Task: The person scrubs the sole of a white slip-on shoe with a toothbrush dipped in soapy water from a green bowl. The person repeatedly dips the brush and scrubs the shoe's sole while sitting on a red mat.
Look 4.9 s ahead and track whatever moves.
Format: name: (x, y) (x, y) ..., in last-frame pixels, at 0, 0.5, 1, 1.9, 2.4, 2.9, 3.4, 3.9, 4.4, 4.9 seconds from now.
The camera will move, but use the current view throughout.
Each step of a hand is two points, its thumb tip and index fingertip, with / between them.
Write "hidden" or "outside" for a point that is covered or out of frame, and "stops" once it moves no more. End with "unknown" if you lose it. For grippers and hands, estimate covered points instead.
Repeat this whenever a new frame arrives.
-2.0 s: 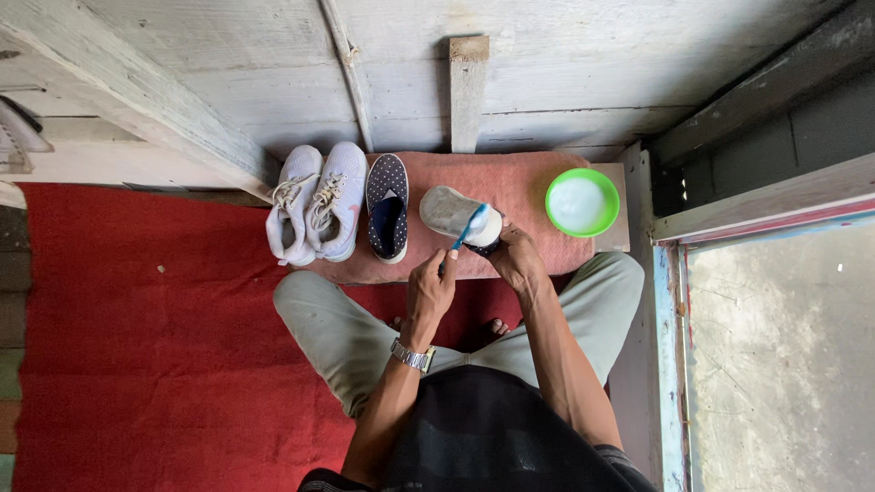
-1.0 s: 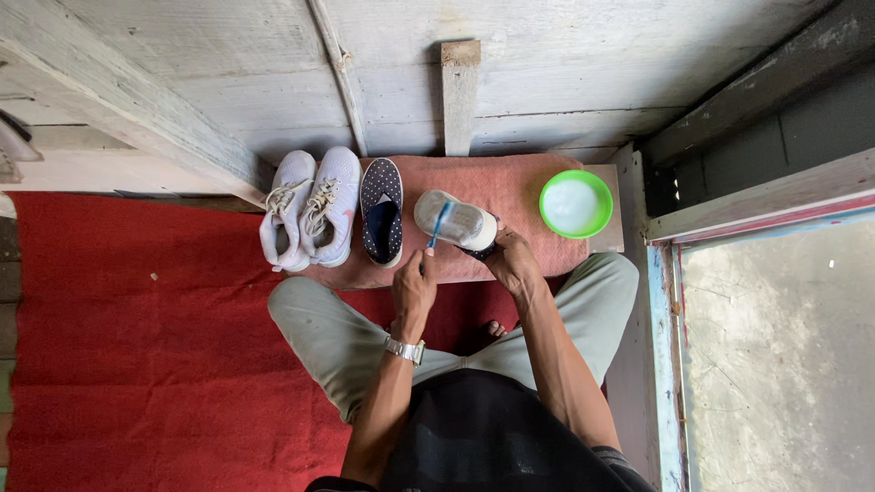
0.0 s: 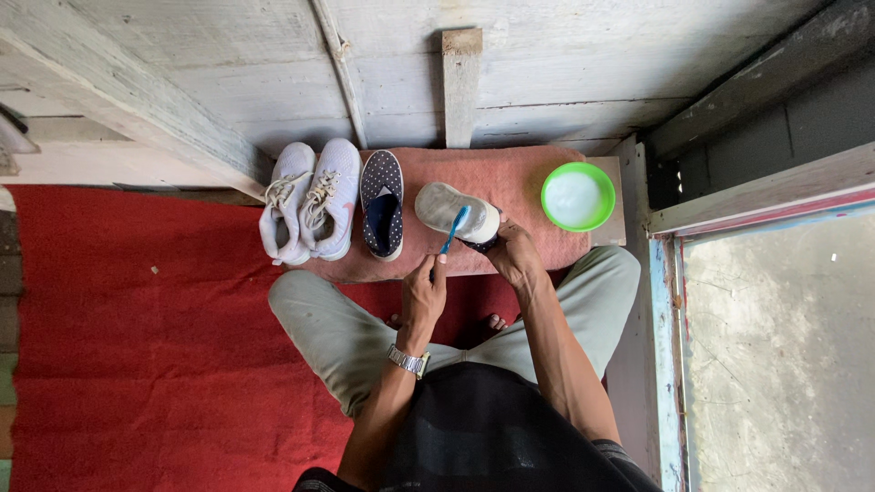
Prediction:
blue toothbrush: (451, 234) (433, 228) (420, 224) (420, 216) (422, 214) (416, 206) (406, 213) (417, 211) (431, 214) (439, 224)
left hand: (440, 256)/(442, 270) (428, 246)/(429, 261) (415, 240)/(416, 253) (413, 235)/(416, 247) (416, 229)/(417, 240) (414, 224)/(415, 236) (404, 230)/(405, 237) (417, 225)/(419, 229) (424, 232)/(426, 234) (433, 249)/(436, 245)

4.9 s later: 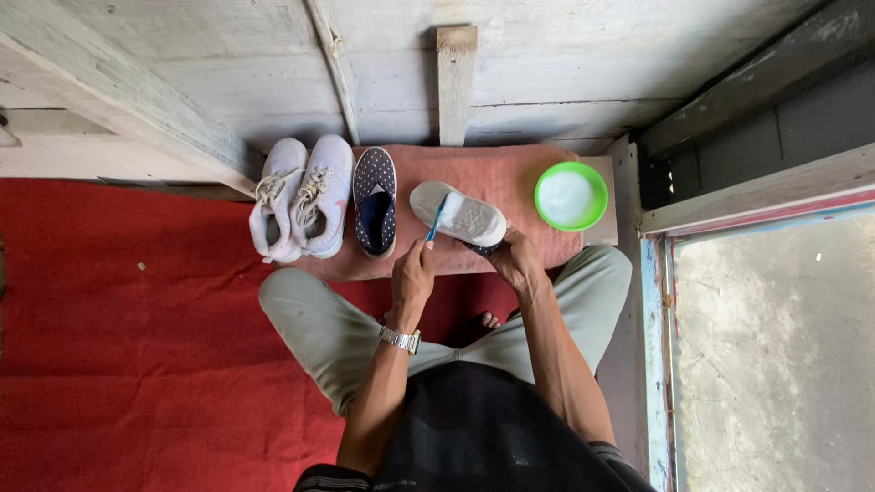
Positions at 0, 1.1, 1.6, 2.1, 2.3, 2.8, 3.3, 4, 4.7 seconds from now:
blue toothbrush: (436, 223) (445, 230) (460, 238) (435, 231) (447, 232) (457, 237) (449, 231) (445, 233) (462, 241)
left hand: (430, 248)/(433, 244) (440, 256)/(443, 251) (451, 260)/(453, 254) (433, 256)/(436, 252) (440, 255)/(442, 249) (443, 260)/(447, 254) (445, 256)/(447, 249) (443, 258)/(446, 250) (447, 265)/(450, 256)

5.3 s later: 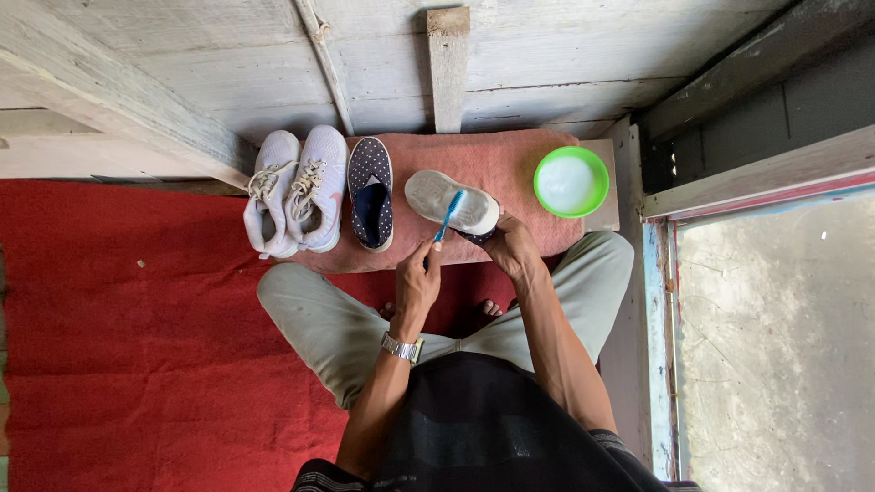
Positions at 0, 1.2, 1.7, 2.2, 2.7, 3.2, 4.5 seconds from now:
blue toothbrush: (444, 223) (463, 230) (445, 233) (434, 219) (439, 215) (454, 227) (439, 225)

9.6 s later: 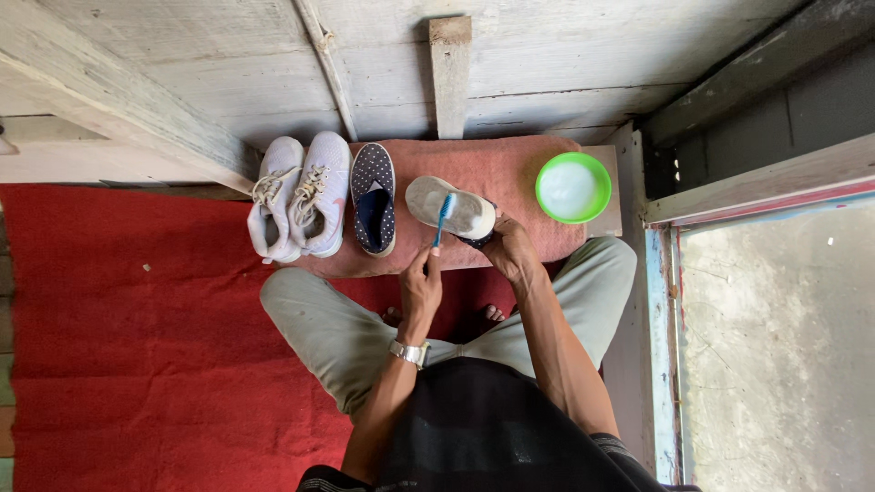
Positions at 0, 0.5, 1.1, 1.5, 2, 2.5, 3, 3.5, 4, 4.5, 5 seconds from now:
blue toothbrush: (440, 225) (454, 232) (446, 228) (417, 221) (429, 220) (440, 219) (467, 231) (452, 229) (450, 226) (447, 227) (456, 230)
left hand: (439, 250)/(443, 242) (449, 256)/(454, 247) (440, 249)/(444, 240) (412, 242)/(416, 236) (422, 238)/(426, 233) (433, 242)/(437, 236) (456, 255)/(459, 245) (444, 254)/(446, 244) (443, 252)/(447, 243) (439, 251)/(442, 242) (444, 257)/(449, 248)

